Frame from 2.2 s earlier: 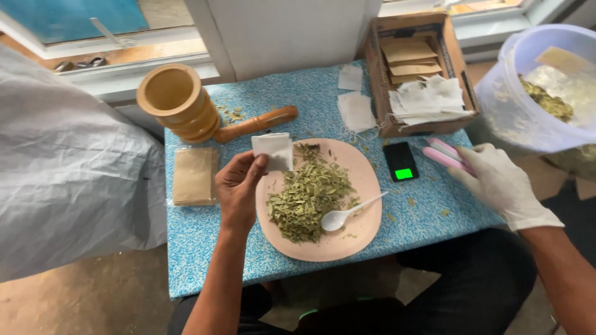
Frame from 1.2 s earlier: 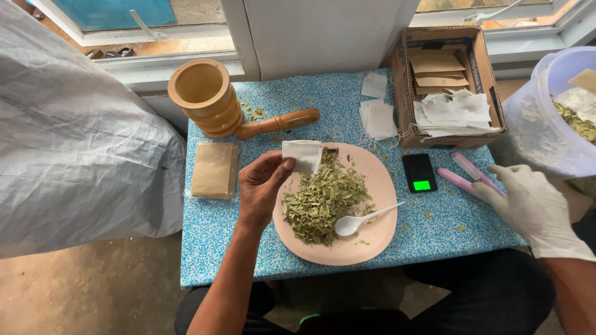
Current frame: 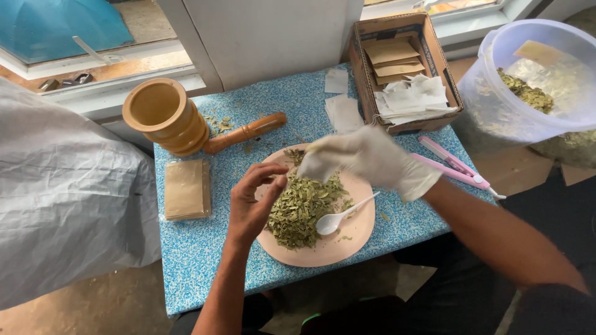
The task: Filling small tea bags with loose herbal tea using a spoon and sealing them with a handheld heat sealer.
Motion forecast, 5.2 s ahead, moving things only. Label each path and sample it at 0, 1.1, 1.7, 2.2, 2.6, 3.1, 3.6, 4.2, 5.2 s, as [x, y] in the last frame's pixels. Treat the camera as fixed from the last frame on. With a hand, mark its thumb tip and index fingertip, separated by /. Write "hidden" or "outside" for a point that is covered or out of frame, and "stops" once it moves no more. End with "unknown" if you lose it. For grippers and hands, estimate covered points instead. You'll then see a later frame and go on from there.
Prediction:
small white tea bag: [317, 165] [426, 92] stops
small white tea bag: [344, 114] [344, 114] [339, 114] [342, 114] [343, 114] [344, 114] [317, 115] [276, 182] [271, 182]
left hand: [287, 179]/[287, 170] [254, 170]/[259, 167] [249, 167]/[257, 163] [253, 167]/[259, 164] [254, 167]/[261, 163] [254, 167]/[262, 163] [272, 176]/[265, 158] [281, 184]/[274, 168] [281, 184]/[274, 164]
right hand: [317, 161]/[298, 151] [342, 118]/[347, 109] [355, 115]/[358, 110] [350, 108]/[347, 101] [349, 115]/[352, 105] [349, 101]/[348, 95] [328, 118]/[330, 117] [290, 160]/[279, 150] [292, 186]/[280, 178]

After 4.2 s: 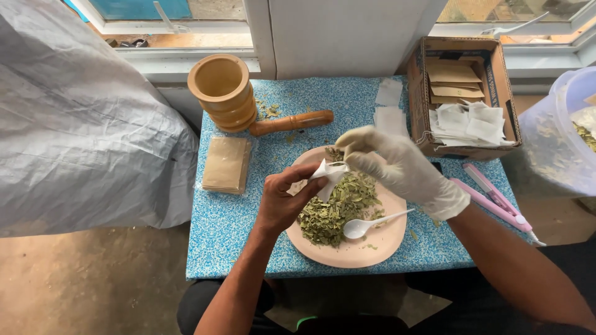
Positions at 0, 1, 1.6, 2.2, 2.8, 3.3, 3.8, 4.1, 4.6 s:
small white tea bag: [329, 178] [325, 177] [328, 187] [330, 179] [314, 167] [317, 169] [319, 170] [323, 172] [334, 181]
white plastic spoon: [366, 224] [366, 224] [366, 224] [366, 224] [365, 227] [365, 249] [349, 238] [358, 221] [373, 206]
left hand: [326, 182]/[324, 164] [325, 181]/[324, 161] [343, 215]/[337, 158] [330, 195]/[333, 163] [315, 180]/[318, 148] [319, 180]/[323, 149] [321, 181]/[325, 148] [323, 184]/[328, 152] [331, 194]/[337, 165]
right hand: [348, 160]/[336, 147] [339, 185]/[330, 174] [340, 184]/[338, 184] [346, 189]/[329, 164] [379, 230]/[376, 219] [383, 243]/[389, 242] [360, 235]/[362, 234] [369, 221]/[371, 218] [388, 207]/[390, 203]

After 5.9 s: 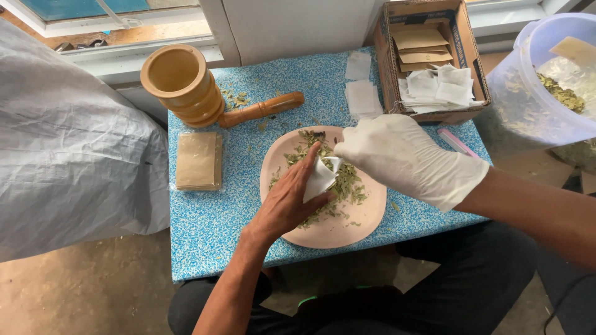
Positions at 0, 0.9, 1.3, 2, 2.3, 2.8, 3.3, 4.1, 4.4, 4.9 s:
small white tea bag: [320, 177] [286, 154] [289, 156] [300, 162] [309, 168] [316, 173] [306, 165] [301, 164] [306, 167] [314, 171]
white plastic spoon: [333, 162] [354, 191] [337, 218] [346, 184] [357, 162] [344, 158] [343, 146] [354, 179] [350, 182] [363, 151]
left hand: [332, 198]/[319, 142] [297, 166]/[286, 129] [302, 167]/[289, 130] [314, 175]/[304, 137] [315, 185]/[311, 145] [321, 187]/[319, 149] [312, 179]/[304, 149] [310, 179]/[303, 146] [313, 183]/[308, 146] [317, 187]/[316, 151]
right hand: [351, 141]/[356, 151] [371, 177]/[374, 186] [351, 213]/[348, 210] [364, 184]/[359, 180] [377, 157]/[370, 155] [363, 147]/[366, 147] [372, 133]/[372, 136] [364, 173]/[366, 174] [364, 177]/[362, 177] [384, 146]/[377, 143]

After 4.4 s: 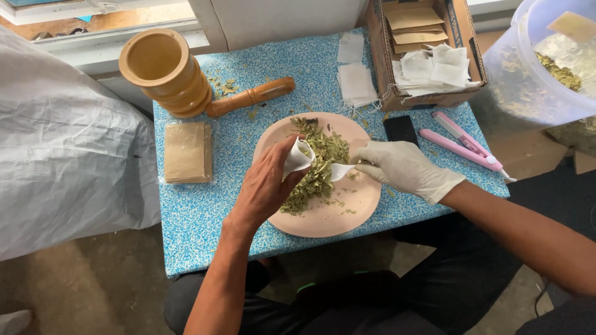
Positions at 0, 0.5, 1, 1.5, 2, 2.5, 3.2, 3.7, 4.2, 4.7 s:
small white tea bag: [297, 157] [305, 161] [306, 163] [301, 160] [284, 150] [297, 149] [312, 147] [319, 144] [313, 134] [314, 137]
white plastic spoon: [343, 170] [354, 138] [336, 144] [311, 145] [344, 190] [338, 190] stops
left hand: [304, 172]/[298, 135] [309, 177]/[306, 140] [313, 177]/[307, 141] [311, 174]/[298, 142] [301, 159]/[286, 124] [308, 162]/[291, 131] [302, 151]/[307, 135] [304, 146]/[306, 138] [294, 136]/[297, 127] [307, 146]/[308, 142]
right hand: [357, 165]/[355, 165] [376, 133]/[368, 130] [353, 134]/[358, 137] [336, 125]/[345, 141] [358, 184]/[360, 182] [315, 176]/[321, 153] [325, 143]/[321, 137] [331, 140]/[327, 135] [319, 149]/[319, 126] [322, 143]/[314, 129]

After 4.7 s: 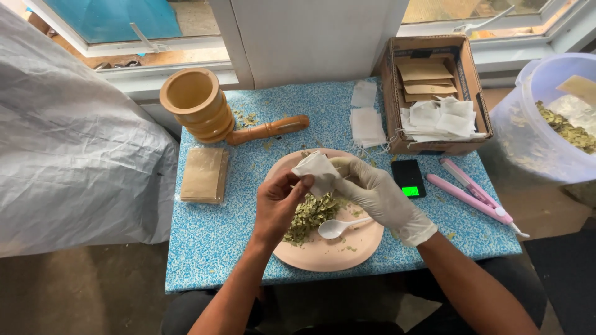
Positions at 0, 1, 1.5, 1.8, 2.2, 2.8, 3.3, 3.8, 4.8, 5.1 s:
small white tea bag: [318, 172] [311, 170] [349, 166] [409, 163] [403, 169] [415, 171] [415, 171] [415, 171] [403, 169] [400, 169]
left hand: [311, 180]/[313, 177] [310, 179]/[308, 170] [321, 189]/[309, 167] [257, 156]/[250, 144] [263, 178]/[255, 166] [258, 164]/[266, 164] [257, 161]/[261, 153] [254, 161]/[261, 161] [239, 164]/[226, 191] [226, 167]/[248, 190]
right hand: [324, 179]/[319, 165] [317, 198]/[328, 172] [361, 176]/[360, 165] [422, 171]/[428, 164] [414, 178]/[420, 170] [524, 90]/[499, 84] [538, 109]/[526, 106] [537, 117]/[519, 116] [417, 178]/[420, 166] [408, 177]/[415, 164]

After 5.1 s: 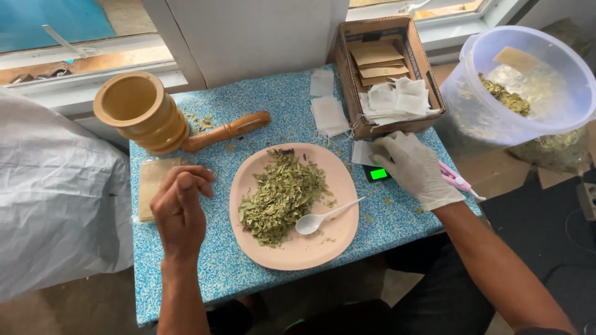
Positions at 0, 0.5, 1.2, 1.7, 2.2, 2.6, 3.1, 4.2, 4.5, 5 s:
pink handheld heat sealer: [452, 177] [452, 177] [452, 177] [452, 177] [452, 177] [452, 177] [425, 164] [286, 168] stops
small white tea bag: [364, 153] [362, 153] [312, 171] [286, 180] [285, 185] [238, 167] [242, 166] [264, 182] [266, 182] [272, 186]
left hand: [179, 180]/[210, 200] [192, 176]/[216, 191] [296, 193]/[297, 163] [280, 187]/[282, 180] [286, 194]/[287, 176] [237, 177]/[238, 166] [229, 171]/[244, 167] [268, 183]/[270, 170] [272, 183]/[275, 170] [276, 188]/[279, 170]
right hand: [373, 159]/[377, 145] [370, 160]/[374, 151] [318, 170]/[314, 163] [292, 178]/[292, 144] [287, 160]/[279, 157] [389, 121]/[382, 119] [421, 183]/[439, 167] [291, 182]/[285, 152] [291, 182]/[286, 154] [299, 183]/[289, 158]

